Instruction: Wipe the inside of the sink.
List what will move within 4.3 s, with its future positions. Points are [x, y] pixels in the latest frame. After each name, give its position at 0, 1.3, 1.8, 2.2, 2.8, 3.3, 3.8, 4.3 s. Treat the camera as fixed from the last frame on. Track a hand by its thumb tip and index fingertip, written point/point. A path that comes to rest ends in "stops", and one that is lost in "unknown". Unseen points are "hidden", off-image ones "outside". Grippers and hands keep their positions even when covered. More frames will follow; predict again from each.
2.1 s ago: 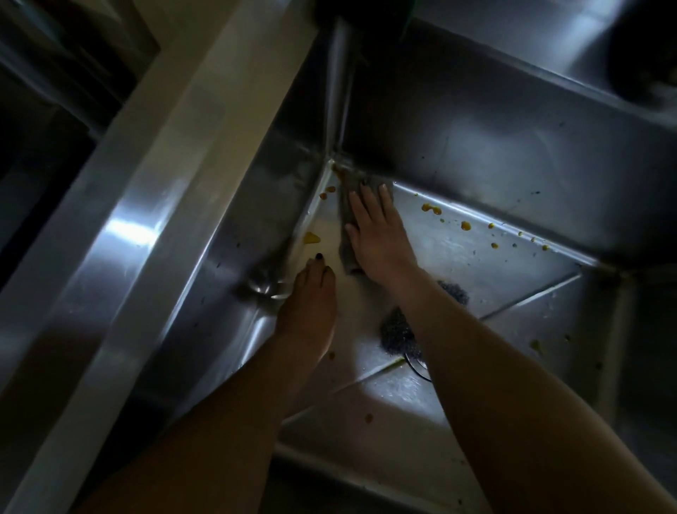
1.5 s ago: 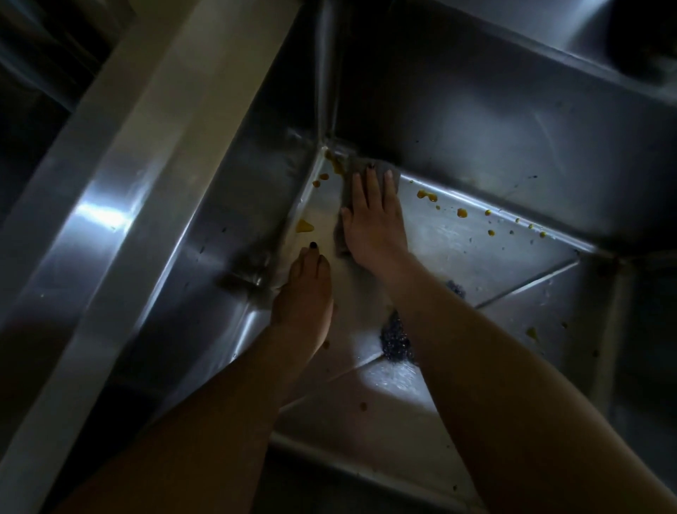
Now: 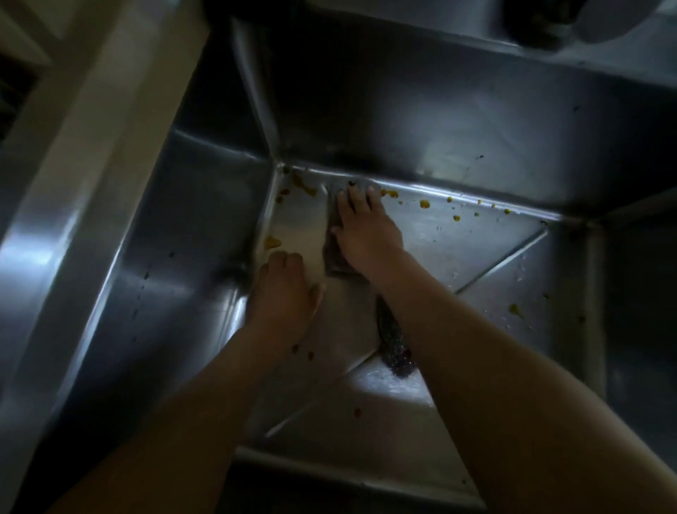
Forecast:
gray cleaning cloth: [350, 228] [408, 225] [402, 239] [435, 227] [404, 229] [436, 252] [413, 231] [485, 238]
left hand: [318, 284]/[297, 261] [359, 259]/[354, 215] [366, 262]/[352, 215] [362, 267]/[351, 218] [360, 266]/[352, 216] [362, 264]/[353, 214] [361, 264]/[353, 213] [415, 244]/[412, 203]
right hand: [336, 224]/[343, 186] [396, 225]/[405, 190] [384, 239]/[394, 206] [418, 227]/[432, 194] [388, 229]/[401, 196] [411, 249]/[433, 217] [399, 233]/[409, 196] [473, 244]/[479, 208]

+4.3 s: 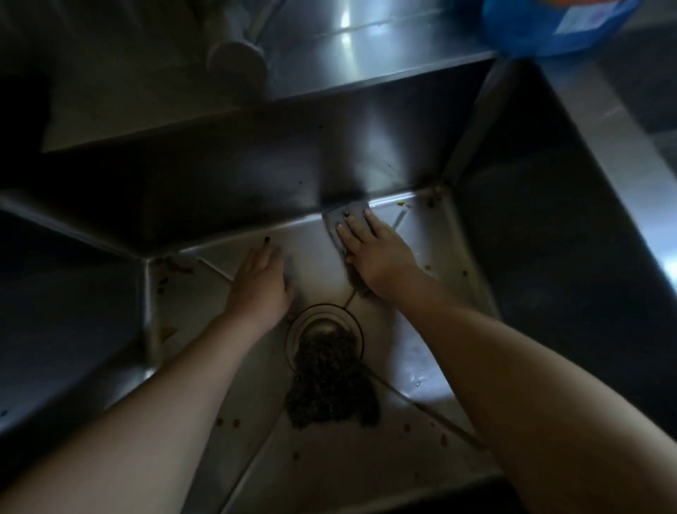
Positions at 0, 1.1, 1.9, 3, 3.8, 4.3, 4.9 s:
gray cleaning cloth: [354, 242] [422, 234] [405, 227] [423, 228] [439, 267] [429, 250] [388, 330]
left hand: [294, 276]/[278, 241] [346, 273]/[329, 238] [347, 273]/[328, 237] [344, 273]/[328, 236] [344, 274]/[327, 238] [348, 276]/[328, 236] [344, 319]/[331, 284]
right hand: [345, 252]/[338, 219] [399, 241]/[407, 207] [381, 234]/[393, 202] [404, 231]/[409, 203] [415, 275]/[423, 244] [408, 254]/[417, 221] [371, 348]/[371, 307]

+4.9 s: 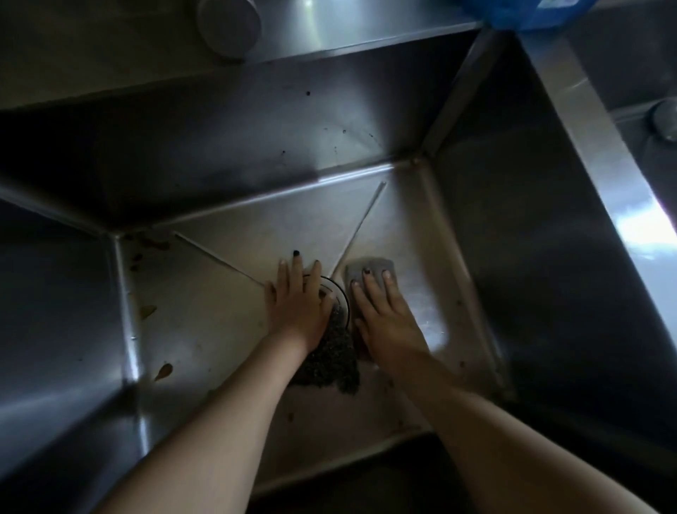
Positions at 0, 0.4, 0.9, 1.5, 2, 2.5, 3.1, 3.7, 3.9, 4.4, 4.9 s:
gray cleaning cloth: [372, 297] [367, 263] [382, 306] [381, 263] [399, 290] [438, 350] [443, 305] [431, 291] [431, 292] [411, 301] [333, 288]
left hand: [329, 288]/[315, 256] [336, 293]/[316, 259] [336, 295]/[317, 260] [336, 294]/[316, 260] [352, 271]/[350, 237] [367, 285]/[365, 244] [367, 287]/[362, 247] [364, 285]/[363, 246] [354, 278]/[354, 245] [313, 275]/[301, 239] [225, 316]/[196, 274]
right hand: [356, 314]/[355, 276] [351, 272]/[352, 238] [358, 321]/[365, 282] [365, 270]/[369, 236] [381, 299]/[392, 265] [406, 345]/[437, 327] [420, 310]/[440, 277] [407, 296]/[419, 262] [412, 305]/[418, 266] [409, 302]/[407, 271] [328, 289]/[322, 249]

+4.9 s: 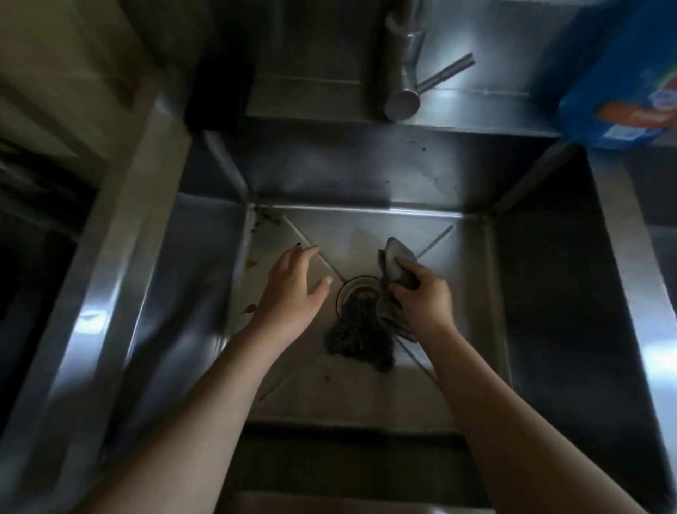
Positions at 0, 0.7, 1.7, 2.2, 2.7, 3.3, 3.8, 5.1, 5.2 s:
gray cleaning cloth: [397, 286] [303, 369] [309, 381] [282, 344] [288, 358] [297, 308] [313, 308] [266, 363] [266, 355]
left hand: [327, 272]/[316, 241] [211, 430]/[201, 401] [190, 480]/[194, 444] [191, 481]/[193, 448] [190, 480]/[194, 454] [192, 480]/[195, 454] [194, 484]/[190, 446] [192, 479]/[188, 444] [191, 478]/[188, 445]
right hand: [393, 285]/[397, 255] [305, 379]/[287, 357] [323, 416]/[301, 393] [269, 364]/[262, 331] [279, 392]/[272, 350] [278, 318]/[286, 284] [293, 322]/[304, 288] [263, 393]/[239, 372] [263, 381]/[240, 358]

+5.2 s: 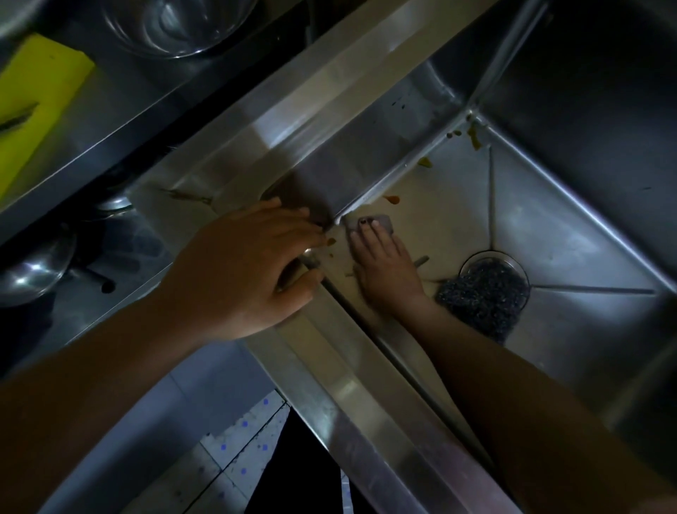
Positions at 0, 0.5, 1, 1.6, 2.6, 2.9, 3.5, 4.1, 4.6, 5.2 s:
gray cleaning cloth: [376, 246] [376, 275] [378, 252] [397, 285] [472, 396] [450, 385] [419, 335] [423, 344] [441, 355] [432, 334]
left hand: [319, 267]/[317, 245] [317, 269]/[315, 243] [315, 267]/[314, 247] [318, 269]/[324, 227] [465, 438]/[444, 379] [459, 429]/[430, 377] [457, 423]/[432, 373] [462, 428]/[427, 378] [467, 434]/[428, 382] [465, 430]/[427, 376]
right hand: [358, 263]/[354, 230] [357, 299]/[353, 266] [358, 270]/[359, 237] [392, 297]/[388, 264] [471, 415]/[452, 381] [455, 430]/[438, 395] [410, 355]/[397, 322] [416, 366]/[401, 336] [436, 379]/[422, 342] [419, 355]/[413, 316]

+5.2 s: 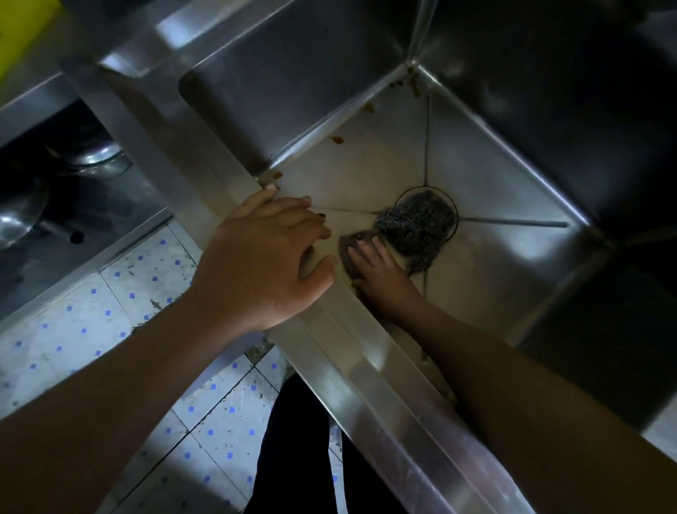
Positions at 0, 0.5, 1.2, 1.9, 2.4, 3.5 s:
gray cleaning cloth: [367, 259] [387, 299] [468, 331] [444, 344] [430, 353] [476, 325]
left hand: [332, 253]/[321, 237] [340, 257]/[331, 230] [405, 184]/[416, 169] [465, 227]/[469, 227] [452, 268]/[477, 268] [450, 265]/[461, 266]
right hand: [355, 277]/[351, 244] [388, 308]/[372, 286] [464, 325]/[481, 312] unknown

